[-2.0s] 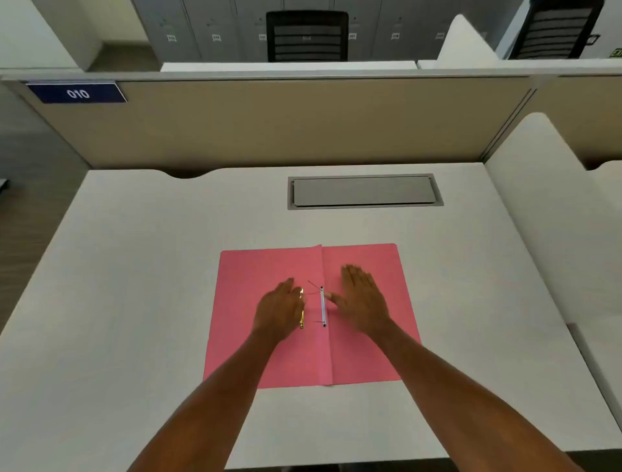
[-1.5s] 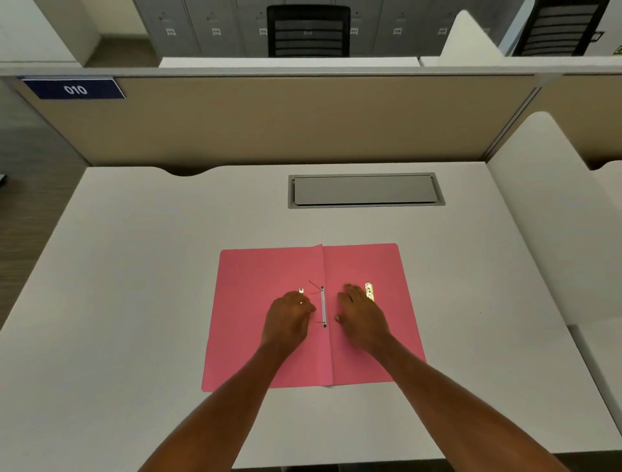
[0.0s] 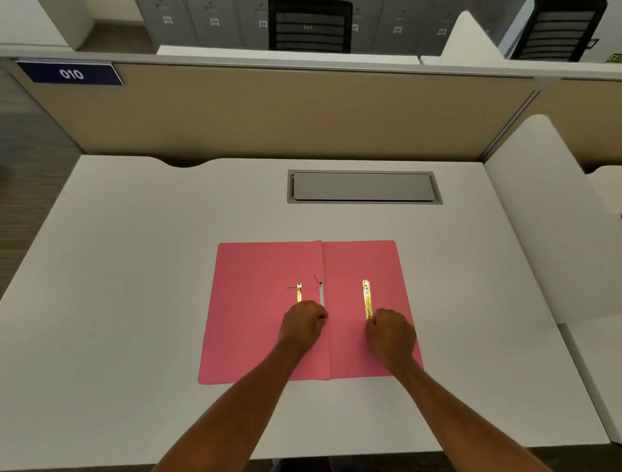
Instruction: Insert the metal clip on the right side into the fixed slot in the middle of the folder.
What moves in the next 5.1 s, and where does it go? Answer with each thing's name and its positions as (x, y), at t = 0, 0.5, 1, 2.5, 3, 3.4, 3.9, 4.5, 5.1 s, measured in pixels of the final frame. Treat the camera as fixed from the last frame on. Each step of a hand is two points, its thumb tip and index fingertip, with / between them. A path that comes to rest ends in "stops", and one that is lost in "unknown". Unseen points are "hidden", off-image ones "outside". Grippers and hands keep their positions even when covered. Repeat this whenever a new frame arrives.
gold metal clip strip: (367, 302) (366, 302) (338, 301) (329, 298) stops
left hand: (320, 313)/(324, 311) (320, 314)/(323, 311) (314, 319)/(326, 312) (314, 310)/(322, 304) (310, 284)/(319, 275) (307, 290)/(312, 278) (308, 290)/(319, 283) (314, 291)/(325, 286) (314, 290)/(324, 285)
right hand: (375, 316)/(378, 322) (372, 322)/(375, 327) (342, 327)/(341, 324) (332, 324)/(332, 319) (330, 325)/(329, 319) (330, 327)/(330, 321) stops

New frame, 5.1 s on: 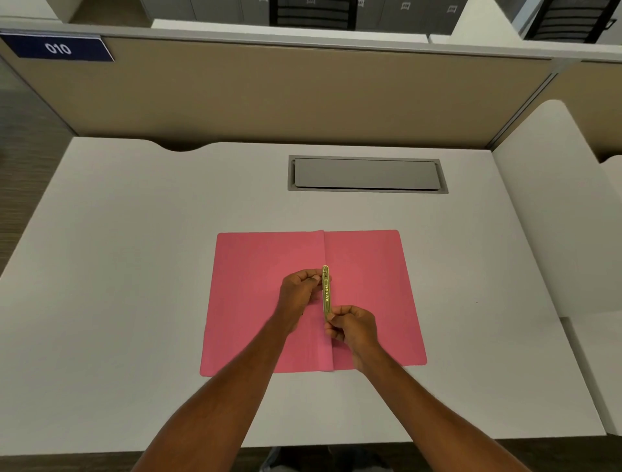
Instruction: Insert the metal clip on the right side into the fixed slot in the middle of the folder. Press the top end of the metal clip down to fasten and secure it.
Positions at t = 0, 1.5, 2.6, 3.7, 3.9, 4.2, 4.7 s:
left hand: (315, 281)/(325, 276) (322, 288)/(318, 287) (323, 297)/(328, 289) (327, 297)/(325, 282) stops
right hand: (333, 321)/(331, 315) (330, 318)/(333, 313) (331, 306)/(327, 292) (331, 321)/(329, 311) (331, 321)/(330, 311) (342, 337)/(337, 325) (339, 322)/(334, 311)

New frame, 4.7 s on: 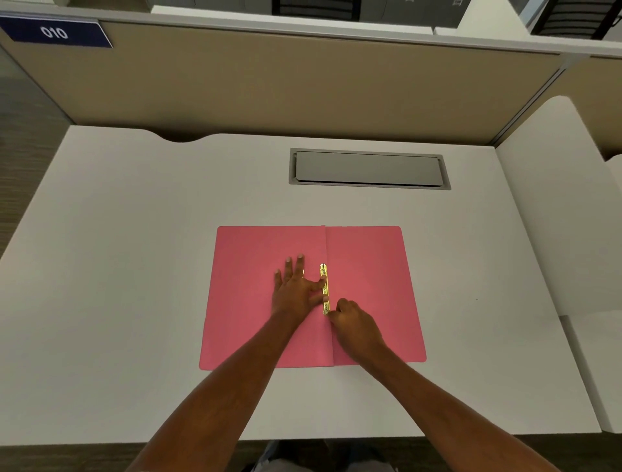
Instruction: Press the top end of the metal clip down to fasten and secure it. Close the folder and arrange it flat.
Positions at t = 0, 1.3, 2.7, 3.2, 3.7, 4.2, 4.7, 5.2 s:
left hand: (326, 292)/(325, 280) (326, 298)/(324, 276) (325, 301)/(320, 268) (325, 302)/(319, 267) (324, 301)/(320, 268) (323, 297)/(320, 269) (256, 310)/(240, 292) (224, 293)/(209, 288)
right hand: (339, 317)/(334, 306) (326, 265)/(323, 266) (328, 257)/(322, 258) (333, 265)/(332, 263) (323, 259)/(329, 248) (330, 302)/(326, 274) (327, 308)/(330, 278) (325, 314)/(330, 279)

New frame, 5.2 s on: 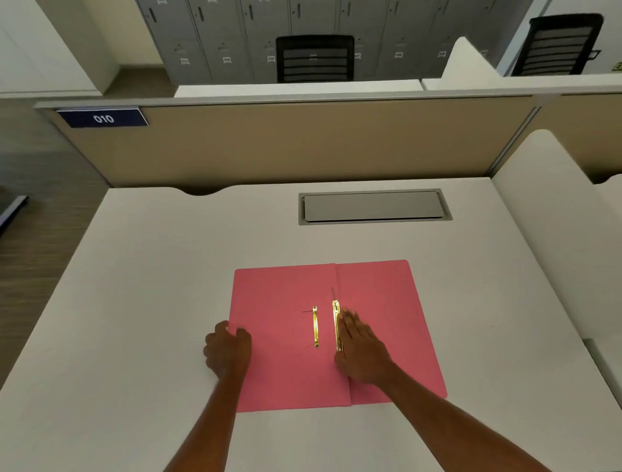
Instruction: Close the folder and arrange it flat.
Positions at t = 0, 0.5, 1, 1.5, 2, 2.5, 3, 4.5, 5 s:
pink paper folder: (330, 334) (329, 334) (327, 333) (341, 333) (379, 323) (383, 333) (381, 335) (293, 241) (280, 225)
left hand: (242, 331)/(228, 328) (231, 326)/(235, 333) (216, 313)/(237, 333) (229, 304)/(273, 304) (382, 335)/(361, 309) (371, 379)/(358, 337) (344, 345)/(324, 329) (257, 276)/(247, 261) (243, 252)/(238, 239)
right hand: (339, 347)/(342, 312) (340, 348)/(342, 312) (340, 348)/(342, 313) (335, 346)/(349, 312) (411, 296)/(382, 303) (411, 344)/(428, 315) (383, 376)/(411, 331) (336, 279)/(334, 278) (314, 252)/(315, 253)

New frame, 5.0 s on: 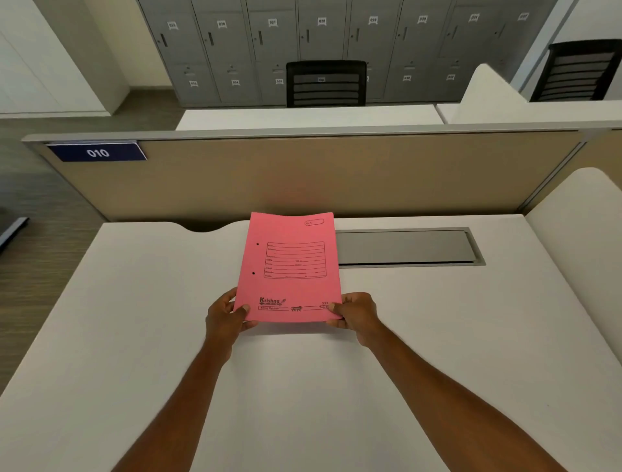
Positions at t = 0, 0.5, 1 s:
left hand: (248, 306)/(243, 290) (249, 299)/(243, 284) (254, 300)/(234, 278)
right hand: (330, 306)/(331, 307) (326, 301)/(334, 304) (314, 296)/(331, 275)

